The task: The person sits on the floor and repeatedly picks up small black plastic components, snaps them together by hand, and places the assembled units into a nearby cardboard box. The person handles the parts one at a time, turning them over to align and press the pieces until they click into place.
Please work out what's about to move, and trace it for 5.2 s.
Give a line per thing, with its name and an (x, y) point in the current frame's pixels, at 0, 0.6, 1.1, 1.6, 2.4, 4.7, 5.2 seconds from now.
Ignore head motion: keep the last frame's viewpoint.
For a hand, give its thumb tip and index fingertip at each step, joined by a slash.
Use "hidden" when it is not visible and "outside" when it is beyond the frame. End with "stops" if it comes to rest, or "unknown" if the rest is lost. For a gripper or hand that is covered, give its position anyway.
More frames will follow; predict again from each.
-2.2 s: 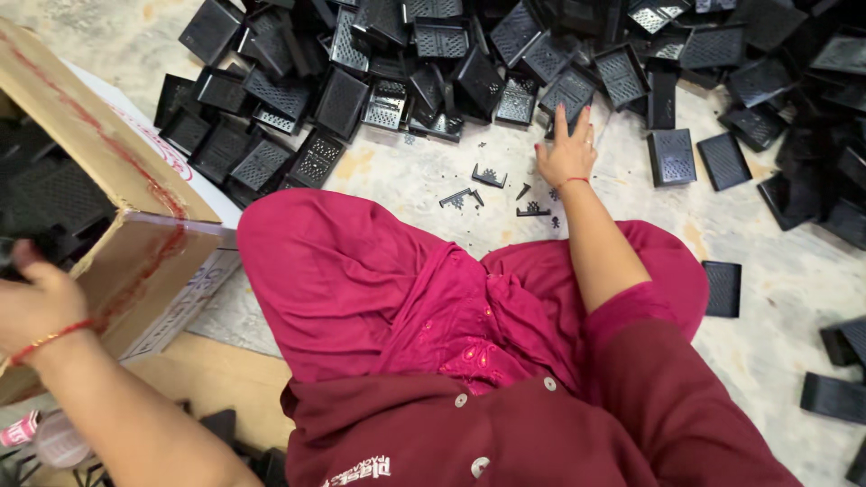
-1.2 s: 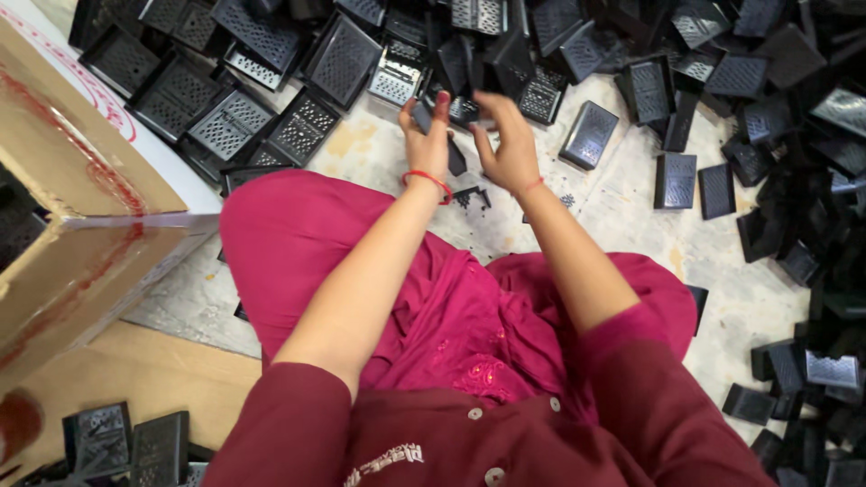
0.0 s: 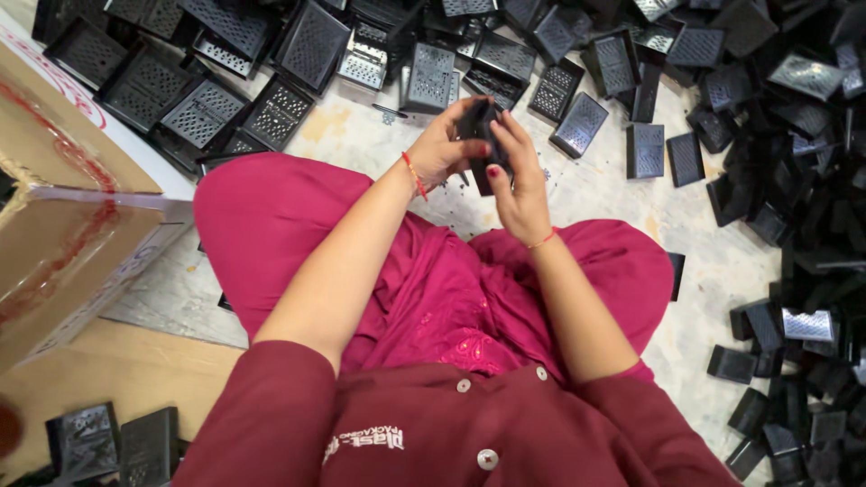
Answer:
black perforated plastic tray: (472, 135) (473, 156) (475, 156) (472, 158) (483, 155) hidden hidden
black perforated plastic tray: (491, 141) (482, 159) (482, 159) (480, 159) (492, 159) hidden hidden
left hand: (484, 146)/(485, 98) (485, 183)/(484, 131) (488, 188)/(482, 133) (487, 188)/(481, 133) (482, 179)/(488, 125) unknown
right hand: (493, 166)/(494, 125) (491, 185)/(488, 151) (492, 187)/(488, 154) (492, 188)/(485, 157) (502, 186)/(498, 154) (457, 176)/(456, 165) (469, 172)/(479, 146)

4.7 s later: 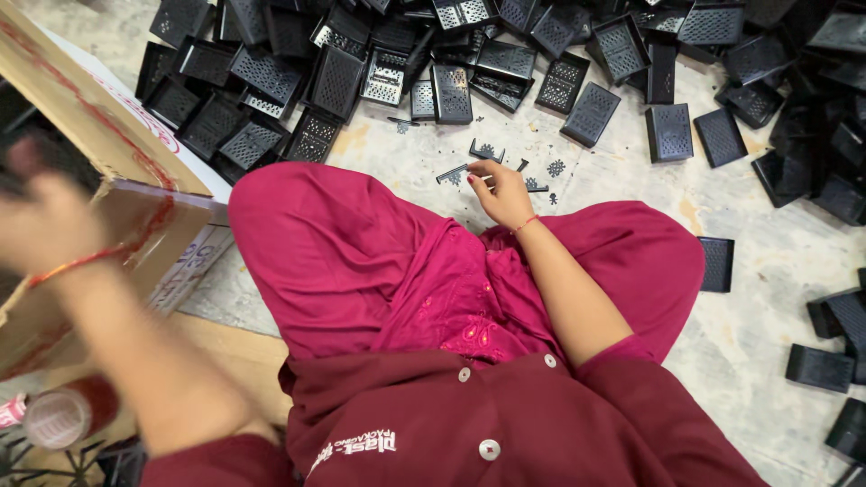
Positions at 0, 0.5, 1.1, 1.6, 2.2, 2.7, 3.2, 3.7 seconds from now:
black perforated plastic tray: hidden hidden (430, 75) (486, 145) (471, 175) (472, 165) (480, 162) (480, 164)
black perforated plastic tray: (452, 93) (452, 93) (464, 98) (529, 138) (498, 200) (491, 152) (490, 158) (488, 162)
right hand: (472, 178)/(471, 168) (481, 172)/(490, 147) (466, 125)/(473, 91) (516, 155)/(513, 162) (530, 169)/(489, 171) (507, 179)/(501, 146) (496, 183)/(493, 145) (497, 196)/(489, 147)

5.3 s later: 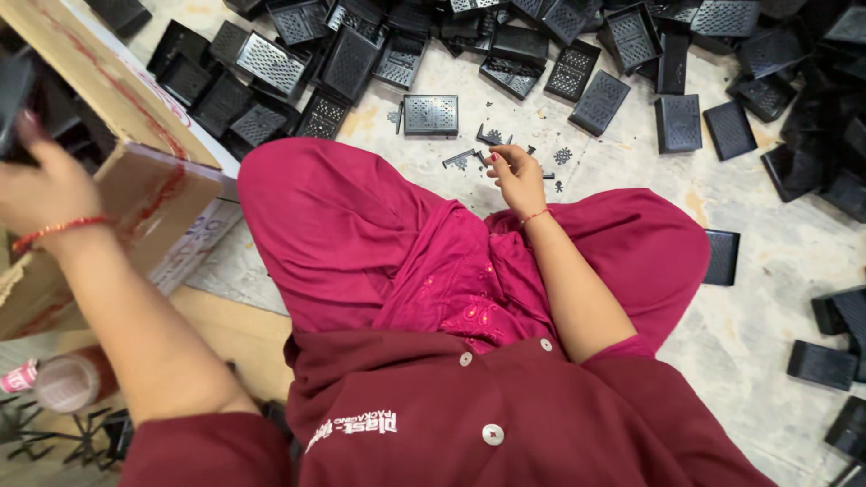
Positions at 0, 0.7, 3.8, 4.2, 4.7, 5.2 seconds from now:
black perforated plastic tray: (430, 114) (438, 123) (471, 111) (417, 62) (517, 144) (493, 156)
black perforated plastic tray: hidden hidden hidden (508, 33) (545, 130) (503, 158)
left hand: (35, 113)/(4, 116) (434, 146)/(447, 90) (474, 86)/(460, 83) (419, 36)/(386, 24) (516, 141)/(522, 91) (492, 166)/(495, 124)

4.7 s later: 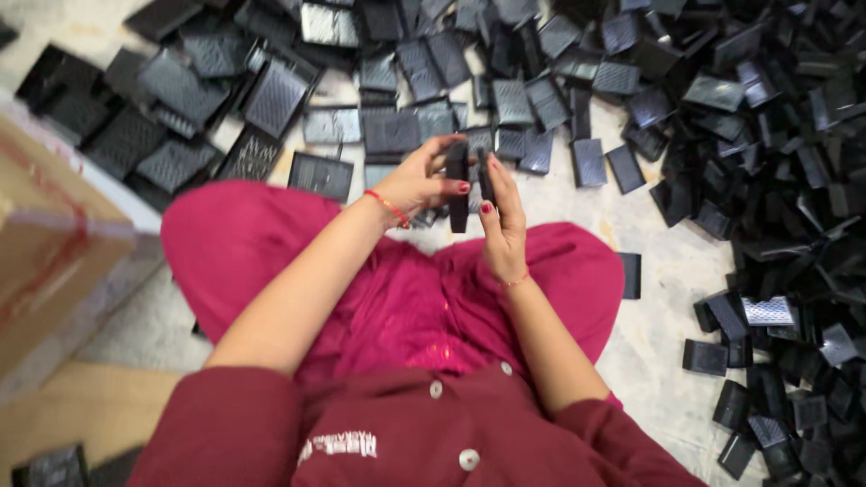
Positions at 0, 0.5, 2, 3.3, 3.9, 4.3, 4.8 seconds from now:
black perforated plastic tray: (457, 185) (435, 197) (103, 104) hidden hidden hidden hidden
black perforated plastic tray: (484, 176) (444, 199) (116, 99) hidden hidden hidden hidden
black perforated plastic tray: hidden hidden hidden (349, 84) (375, 118) (390, 125) (436, 160)
black perforated plastic tray: hidden hidden hidden hidden hidden (447, 45) (459, 139)
left hand: (457, 184)/(458, 136) (435, 206)/(434, 164) (93, 128)/(66, 94) (378, 102)/(340, 61) (342, 99)/(390, 98) (352, 103)/(402, 97) (429, 155)/(429, 124)
right hand: (483, 204)/(488, 166) (452, 211)/(448, 177) (439, 197)/(429, 194) (433, 190)/(442, 177) (461, 100)/(464, 89) (429, 53)/(461, 6) (471, 150)/(463, 117)

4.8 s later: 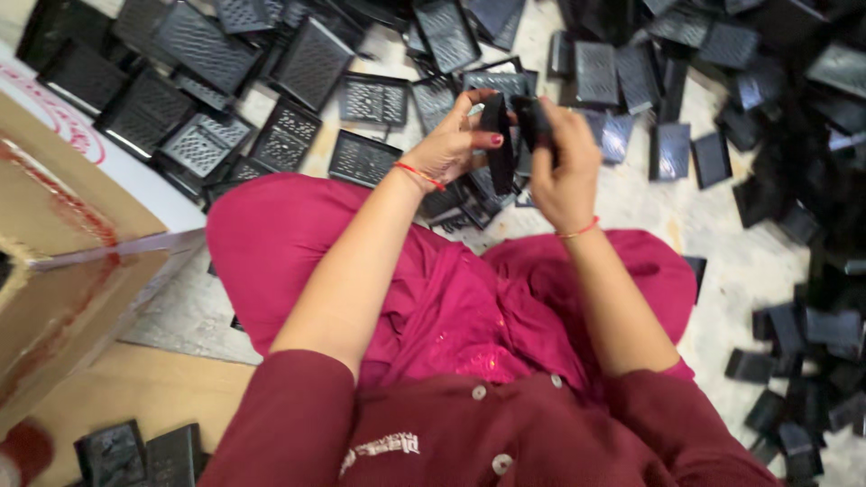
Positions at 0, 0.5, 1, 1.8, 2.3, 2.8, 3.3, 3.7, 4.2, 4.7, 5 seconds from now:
black perforated plastic tray: (498, 142) (507, 180) (490, 175) (474, 150) (469, 142) outside hidden hidden hidden hidden hidden
black perforated plastic tray: (534, 129) (517, 181) (499, 176) (481, 146) (477, 140) outside hidden hidden hidden hidden hidden
black perforated plastic tray: hidden hidden hidden hidden hidden hidden hidden (455, 107) (395, 80) (478, 134) (453, 103)
left hand: (492, 138)/(494, 95) (500, 194)/(516, 141) (486, 182)/(497, 130) (469, 136)/(470, 108) (465, 120)/(470, 108) outside (396, 102)/(369, 78) (449, 129)/(450, 65) (406, 103)/(395, 75) (465, 147)/(474, 125) (422, 76)/(457, 76)
right hand: (547, 141)/(544, 103) (522, 200)/(530, 158) (474, 227)/(516, 143) (497, 185)/(507, 158) (492, 179)/(503, 156) (492, 163)/(486, 153) (523, 153)/(526, 142) (541, 134)/(556, 123) (515, 140)/(523, 129) (487, 185)/(510, 154) (486, 149)/(490, 119)

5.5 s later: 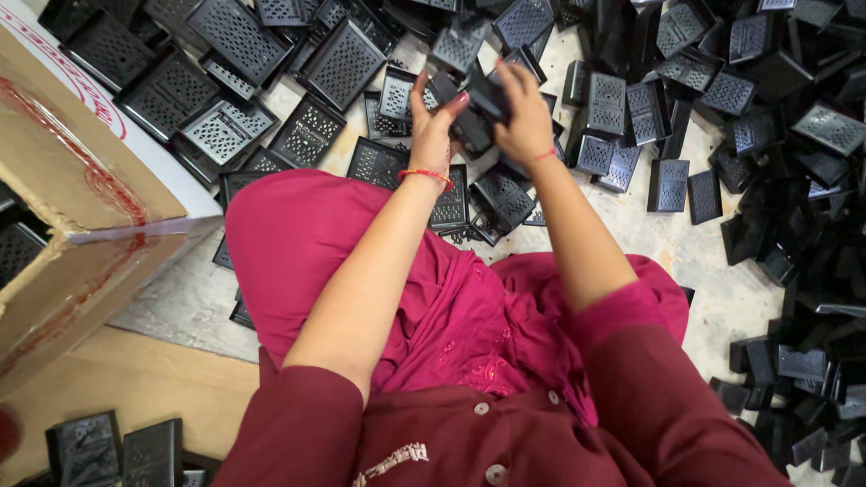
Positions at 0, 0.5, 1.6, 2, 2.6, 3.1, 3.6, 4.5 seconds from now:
black perforated plastic tray: (460, 115) (521, 160) (500, 183) (492, 177) (474, 193) hidden hidden hidden
black perforated plastic tray: (491, 95) (536, 162) (512, 181) (504, 174) (479, 184) hidden hidden hidden
black perforated plastic tray: hidden hidden (545, 155) (545, 155) (545, 155) (521, 135) (518, 146) (506, 153)
left hand: (462, 97)/(429, 69) (521, 188)/(526, 122) (502, 184)/(510, 141) (476, 156)/(494, 127) (463, 176)/(453, 165) outside (312, 120)/(302, 89) (473, 127)/(455, 118)
right hand: (493, 115)/(497, 52) (535, 191)/(543, 148) (519, 213)/(531, 159) (500, 219)/(521, 196) (489, 225)/(493, 201) (485, 185)/(510, 152) (507, 184)/(510, 183) (538, 164)/(560, 149)

